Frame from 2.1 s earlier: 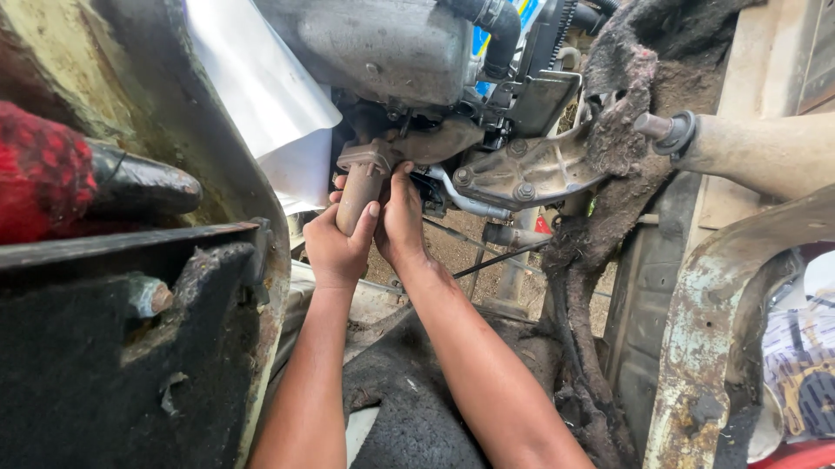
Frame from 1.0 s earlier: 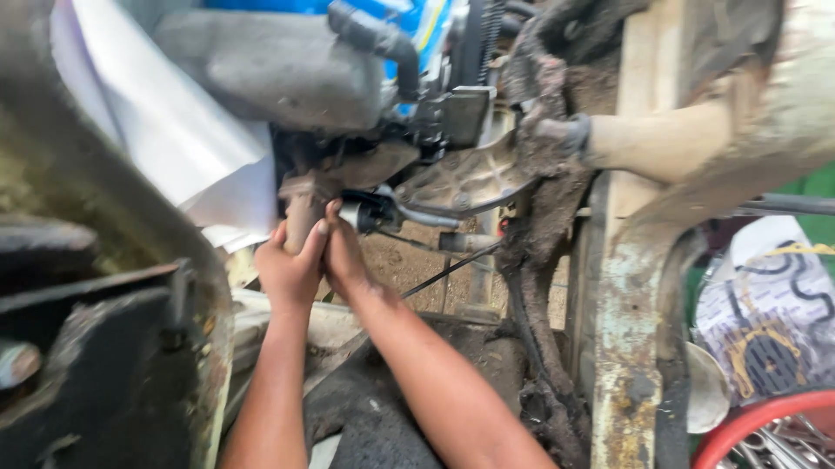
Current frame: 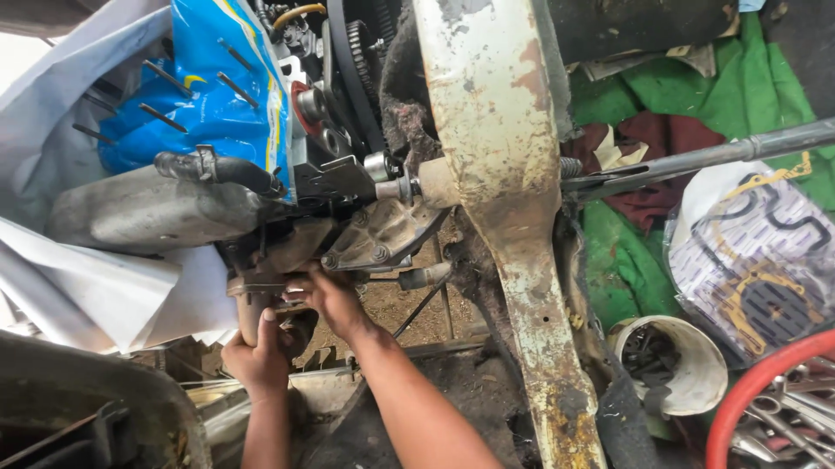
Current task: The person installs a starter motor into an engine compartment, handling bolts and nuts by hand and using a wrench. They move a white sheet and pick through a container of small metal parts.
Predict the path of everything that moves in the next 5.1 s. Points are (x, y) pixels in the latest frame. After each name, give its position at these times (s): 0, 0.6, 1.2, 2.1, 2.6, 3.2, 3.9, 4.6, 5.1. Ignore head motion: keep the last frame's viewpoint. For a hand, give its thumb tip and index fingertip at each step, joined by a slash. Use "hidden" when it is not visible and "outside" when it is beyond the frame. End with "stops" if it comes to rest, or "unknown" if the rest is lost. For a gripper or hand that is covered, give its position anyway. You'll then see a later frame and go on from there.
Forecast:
left hand: (268, 310)/(274, 319) (263, 310)/(272, 322) (264, 309)/(273, 325) (270, 310)/(276, 323) (267, 314)/(276, 329) (271, 318)/(274, 322) stops
right hand: (314, 265)/(297, 263) (392, 254)/(376, 254) (356, 269)/(358, 256) (301, 239)/(299, 229) (342, 229)/(341, 221) (316, 249)/(307, 231) (305, 221)/(295, 226) (307, 216)/(304, 216) (297, 217)/(296, 225)

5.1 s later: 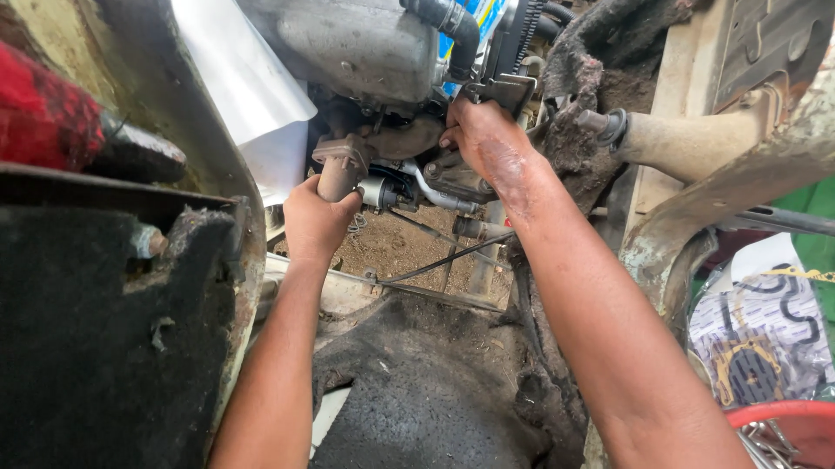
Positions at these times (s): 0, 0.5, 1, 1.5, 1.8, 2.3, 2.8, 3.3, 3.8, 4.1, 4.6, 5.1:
left hand: (356, 195)/(339, 188) (358, 194)/(338, 186) (365, 198)/(348, 189) (357, 249)/(330, 215) (341, 237)/(338, 224) (342, 232)/(332, 221) (345, 229)/(338, 214) (344, 230)/(339, 221) (349, 230)/(340, 220) (356, 216)/(341, 214) (362, 212)/(343, 209) (360, 213)/(345, 204)
right hand: (449, 103)/(444, 110) (452, 135)/(448, 133) (451, 141)/(445, 136) (447, 138)/(443, 138) (445, 143)/(448, 140) (456, 135)/(449, 135) (456, 109)/(446, 113) (455, 133)/(444, 130) (454, 116)/(452, 125) (451, 116)/(446, 122) (456, 118)/(451, 118) (443, 178)/(453, 137)

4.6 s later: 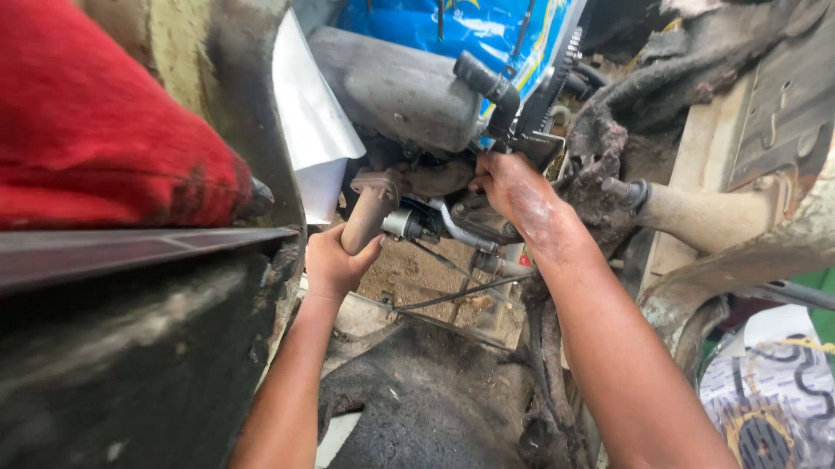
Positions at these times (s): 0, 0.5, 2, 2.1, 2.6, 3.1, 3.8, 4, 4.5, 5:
left hand: (383, 238)/(363, 232) (381, 239)/(366, 228) (371, 204)/(365, 212) (378, 208)/(366, 219) (386, 191)/(369, 188) (395, 192)/(375, 194) (396, 188)/(366, 186) (395, 188)/(362, 185) (423, 200)/(383, 210) (483, 330)/(496, 325)
right hand: (481, 157)/(476, 157) (465, 215)/(477, 176) (318, 258)/(326, 233) (339, 233)/(331, 226) (314, 265)/(321, 242) (329, 246)/(344, 211) (353, 265)/(362, 235) (369, 296)/(358, 258) (483, 274)/(452, 265) (518, 241)/(493, 227)

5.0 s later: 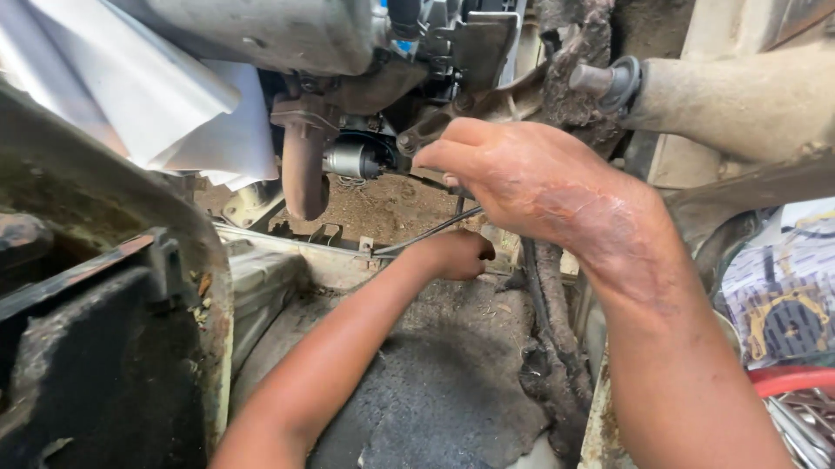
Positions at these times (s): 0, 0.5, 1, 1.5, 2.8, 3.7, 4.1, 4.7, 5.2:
left hand: (475, 267)/(490, 257) (496, 228)/(507, 215) (493, 227)/(502, 215) (500, 224)/(507, 216) (488, 246)/(508, 234) (366, 308)/(338, 301) outside outside unknown
right hand: (465, 176)/(428, 164) (470, 178)/(431, 161) (454, 204)/(429, 172) (459, 199)/(429, 172) (442, 166)/(428, 129) (416, 216)/(378, 180) unknown

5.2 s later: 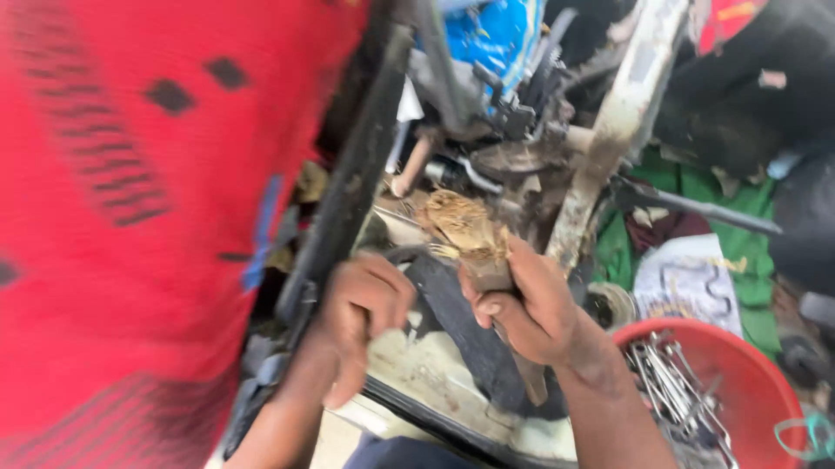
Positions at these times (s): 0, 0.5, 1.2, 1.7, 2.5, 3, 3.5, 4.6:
wooden stick with frayed end: (493, 280) (385, 284) (378, 259) (362, 262) (370, 321) (424, 368) (365, 417) (370, 397)
red patterned vehicle seat: (137, 208) (137, 208) (137, 208) (137, 208) (11, 149) (193, 136) (94, 150) (28, 251)
left hand: (383, 399)/(389, 350) outside/(348, 436) (240, 454)/(305, 453) outside/(405, 460) (92, 434)/outside (255, 357)/(27, 425) outside outside
right hand: (485, 289)/(461, 249) (400, 319)/(395, 261) (378, 303)/(365, 244) (368, 288)/(357, 255) (326, 288)/(317, 232) (384, 302)/(378, 274) (332, 382)/(314, 335) (304, 357)/(283, 308)

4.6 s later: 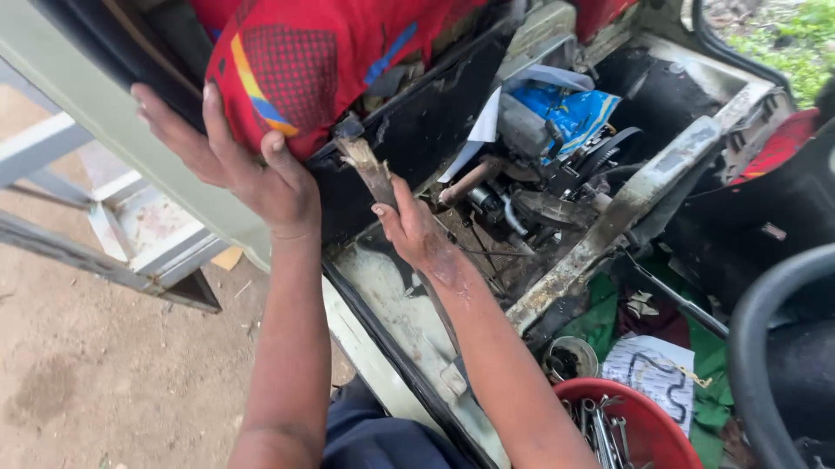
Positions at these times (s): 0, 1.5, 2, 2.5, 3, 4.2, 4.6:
red patterned vehicle seat: (326, 59) (328, 51) (445, 82) (445, 82) (445, 82) hidden hidden
left hand: (264, 140)/(200, 85) (316, 197)/(251, 153) (407, 261)/(414, 259) (479, 189)/(466, 190) (481, 189)/(463, 193) (481, 188)/(464, 188) (493, 204)/(490, 193)
right hand: (376, 202)/(379, 172) (443, 265)/(452, 226) (506, 339)/(504, 326) (485, 238)/(485, 232) (474, 243)/(473, 232) (474, 248)/(476, 244) (477, 247)/(478, 246)

